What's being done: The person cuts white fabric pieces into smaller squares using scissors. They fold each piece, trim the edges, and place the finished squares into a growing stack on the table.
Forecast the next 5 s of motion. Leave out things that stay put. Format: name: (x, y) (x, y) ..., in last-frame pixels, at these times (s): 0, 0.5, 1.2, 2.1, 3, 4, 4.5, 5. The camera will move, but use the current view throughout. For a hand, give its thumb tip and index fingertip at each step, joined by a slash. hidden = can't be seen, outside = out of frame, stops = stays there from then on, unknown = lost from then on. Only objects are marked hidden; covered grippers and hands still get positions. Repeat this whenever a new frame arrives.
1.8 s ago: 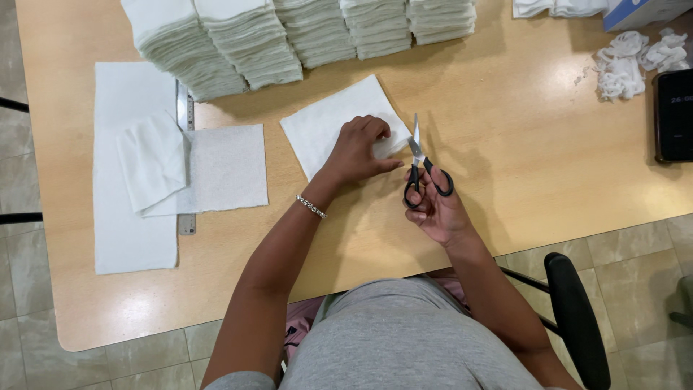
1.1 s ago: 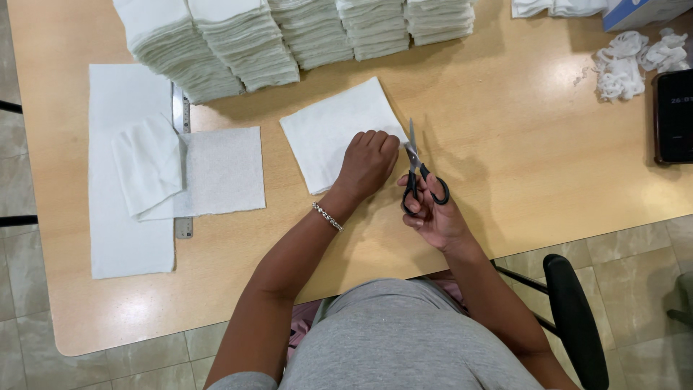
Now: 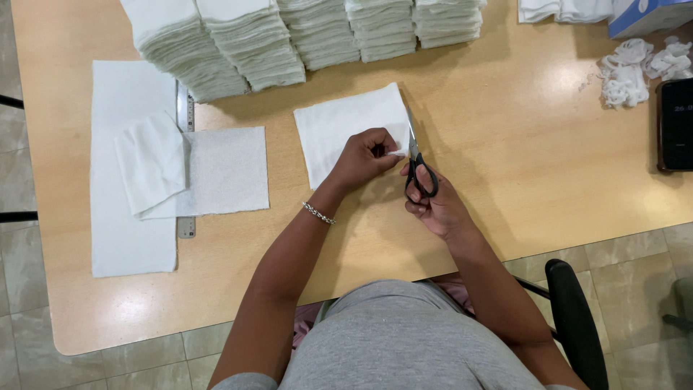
black-handled scissors: (415, 155) (414, 148) (421, 136) (453, 140) (454, 149) stops
white fabric piece: (352, 133) (355, 134) (360, 136) (355, 142) stops
left hand: (399, 160)/(395, 154) (393, 164)/(390, 158) (388, 181)/(390, 174) (389, 176)/(387, 166) (395, 195)/(391, 193) (390, 206)/(385, 194) (381, 189)/(382, 186) (377, 180)/(376, 180)
right hand: (419, 165)/(403, 170) (415, 155)/(401, 162) (424, 140)/(419, 164) (440, 170)/(455, 156) (428, 190)/(429, 183) (404, 200)/(403, 190) (402, 195)/(403, 192) (389, 185)/(390, 189)

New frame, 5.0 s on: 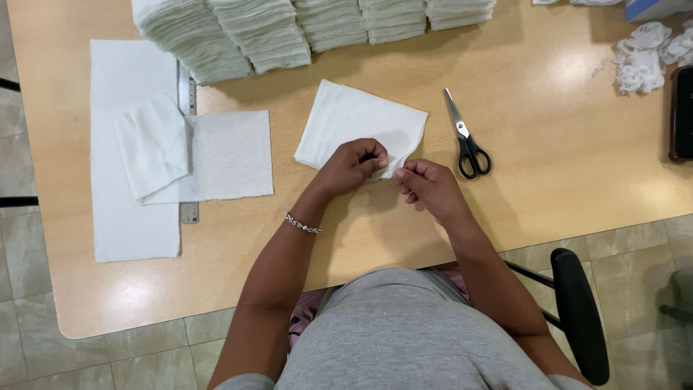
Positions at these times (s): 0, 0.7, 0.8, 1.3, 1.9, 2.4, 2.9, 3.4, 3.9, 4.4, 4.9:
black-handled scissors: (463, 133) (463, 133) (463, 133) (463, 133) (463, 133) (463, 133) (463, 133) (462, 132) (473, 151) (498, 163) (421, 144)
white fabric piece: (362, 130) (316, 107) (313, 117) (357, 183) (354, 187) (351, 184) (351, 182) (357, 180) (355, 190) (329, 99) (318, 66)
white fabric piece: hidden (363, 136) (388, 113) (407, 90) stops
left hand: (385, 165)/(384, 165) (262, 107)/(264, 105) (257, 115)/(261, 113) (314, 144)/(317, 143) (332, 204)/(320, 194) (315, 180)/(305, 174) (309, 179)/(307, 173) (343, 177)/(343, 148) (354, 191)/(345, 175) (317, 102)/(320, 87) (326, 86)/(313, 57)
right hand: (397, 170)/(398, 175) (364, 179)/(364, 154) (377, 154)/(386, 128) (392, 150)/(393, 135) (396, 201)/(394, 190) (384, 170)/(388, 166) (383, 165)/(388, 162) (443, 156)/(448, 147) (476, 184)/(496, 165) (486, 186)/(505, 188) (462, 169)/(400, 176)

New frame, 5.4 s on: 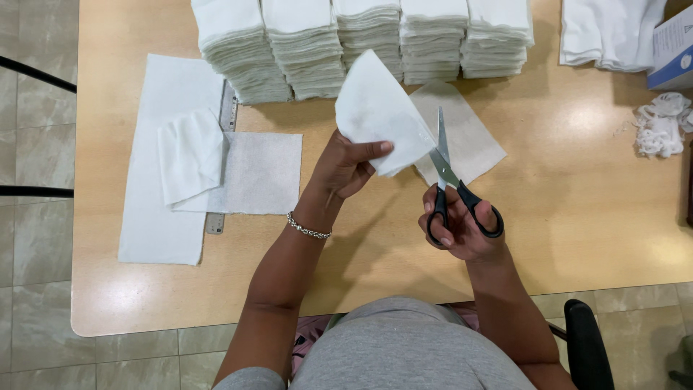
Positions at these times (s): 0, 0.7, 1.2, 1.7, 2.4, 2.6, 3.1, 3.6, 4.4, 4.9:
black-handled scissors: (448, 179) (452, 189) (458, 189) (460, 197) (466, 198) (465, 194) (468, 192) (469, 189) (426, 215) (399, 229)
white fabric piece: (379, 116) (387, 124) (401, 135) (410, 148) (417, 157) (420, 159) (429, 171) (434, 181) (388, 138) (394, 144)
left hand: (393, 144)/(386, 110) (396, 163)/(397, 128) (408, 173)/(411, 141) (410, 188)/(419, 155) (418, 170)/(419, 151) (429, 165)/(430, 144) (428, 183)/(439, 132) (429, 196)/(448, 151) (394, 150)/(391, 132) (400, 154)/(396, 136)
right hand: (491, 202)/(428, 206) (489, 218)/(438, 217) (494, 222)/(437, 217) (489, 229)/(435, 224) (493, 238)/(433, 207) (476, 239)/(437, 198) (492, 235)/(454, 221) (489, 233)/(446, 220) (438, 251)/(448, 207) (422, 255)/(417, 258)

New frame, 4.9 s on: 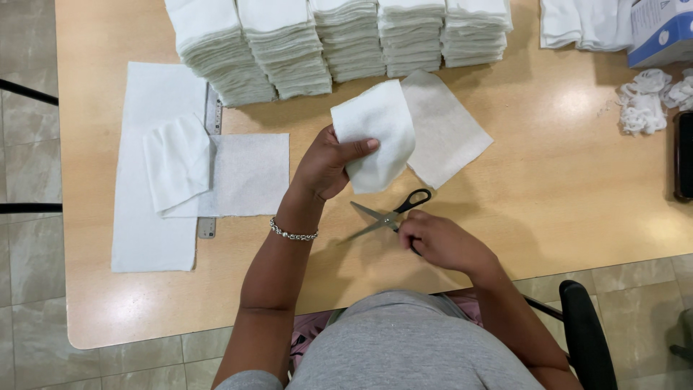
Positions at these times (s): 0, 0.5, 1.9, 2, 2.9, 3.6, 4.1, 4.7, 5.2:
black-handled scissors: (390, 220) (388, 218) (387, 221) (387, 221) (387, 221) (387, 221) (383, 232) (301, 159) (301, 159)
white fabric piece: (375, 133) (382, 138) (523, 125) (549, 94) outside outside stops
white fabric piece: (441, 129) (441, 129) (441, 129) (441, 129) (441, 129) (441, 129) (445, 135) (432, 175) (409, 227)
left hand: (382, 143)/(377, 126) (387, 151)/(384, 135) (479, 53)/(459, 3) (470, 59)/(443, 11) (390, 164)/(380, 148) (387, 170)/(381, 152) (423, 225)/(426, 210) (390, 225)/(387, 183) (373, 256)/(386, 239)
right hand: (414, 244)/(409, 247) (394, 250)/(385, 252) (549, 118)/(537, 105) (577, 78)/(566, 62) outside (491, 83)/(498, 66) (462, 186)/(460, 167) (418, 219)/(419, 212) (438, 259)/(433, 246)

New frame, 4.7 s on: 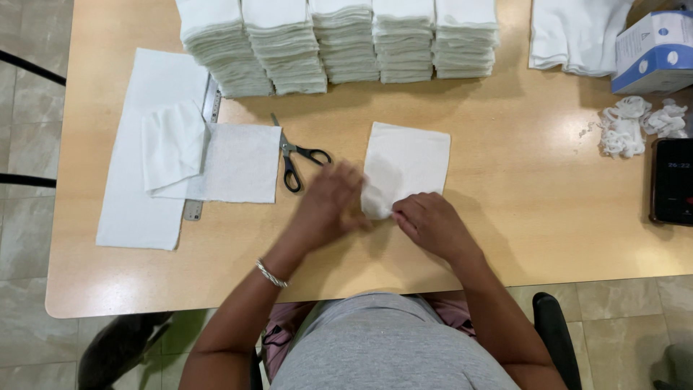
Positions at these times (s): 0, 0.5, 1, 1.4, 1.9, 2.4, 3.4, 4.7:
black-handled scissors: (288, 149) (288, 149) (288, 149) (288, 149) (288, 149) (288, 149) hidden (370, 152)
white fabric piece: (406, 170) (380, 215) (381, 209) (379, 208) (379, 208) (383, 205) (293, 125) (307, 110)
left hand: (368, 220)/(366, 177) (349, 248)/(362, 233) (346, 207)/(345, 208) (343, 202)/(340, 207) (340, 207)/(328, 197) (376, 200)/(371, 176) (281, 138)/(276, 116) (312, 123)/(300, 101)
right hand: (395, 216)/(396, 209) (411, 255)/(407, 242) (413, 200)/(418, 188) (407, 196)/(412, 189) (408, 196)/(419, 188) (435, 200)/(435, 199) (306, 182)/(313, 175) (402, 164)/(361, 172)

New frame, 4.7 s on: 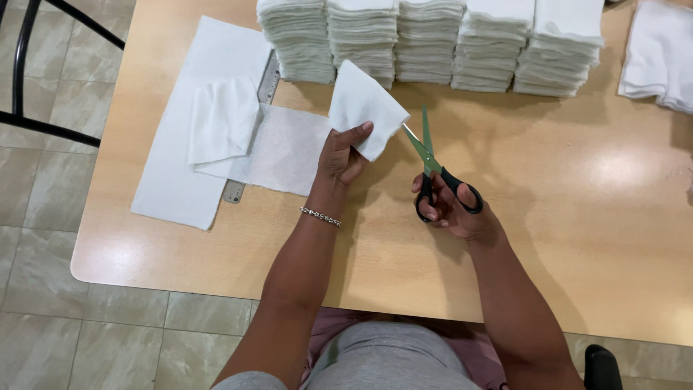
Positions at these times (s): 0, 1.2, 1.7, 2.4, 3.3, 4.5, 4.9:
black-handled scissors: (432, 165) (440, 163) (445, 166) (445, 160) (453, 152) (451, 146) (451, 146)
white fabric piece: (365, 109) (390, 123) (400, 130) (405, 142) (409, 161) (429, 175) (540, 137)
left hand: (373, 124)/(363, 99) (397, 150)/(391, 117) (405, 160)/(401, 129) (410, 176)/(413, 145) (405, 193)/(412, 164) (437, 199)/(442, 172) (429, 181)/(442, 157)
right hand: (470, 184)/(415, 184) (465, 180)/(425, 182) (459, 180)/(424, 182) (465, 179)/(433, 178) (467, 176)/(435, 175) (439, 174)/(438, 165) (548, 127)/(548, 111)

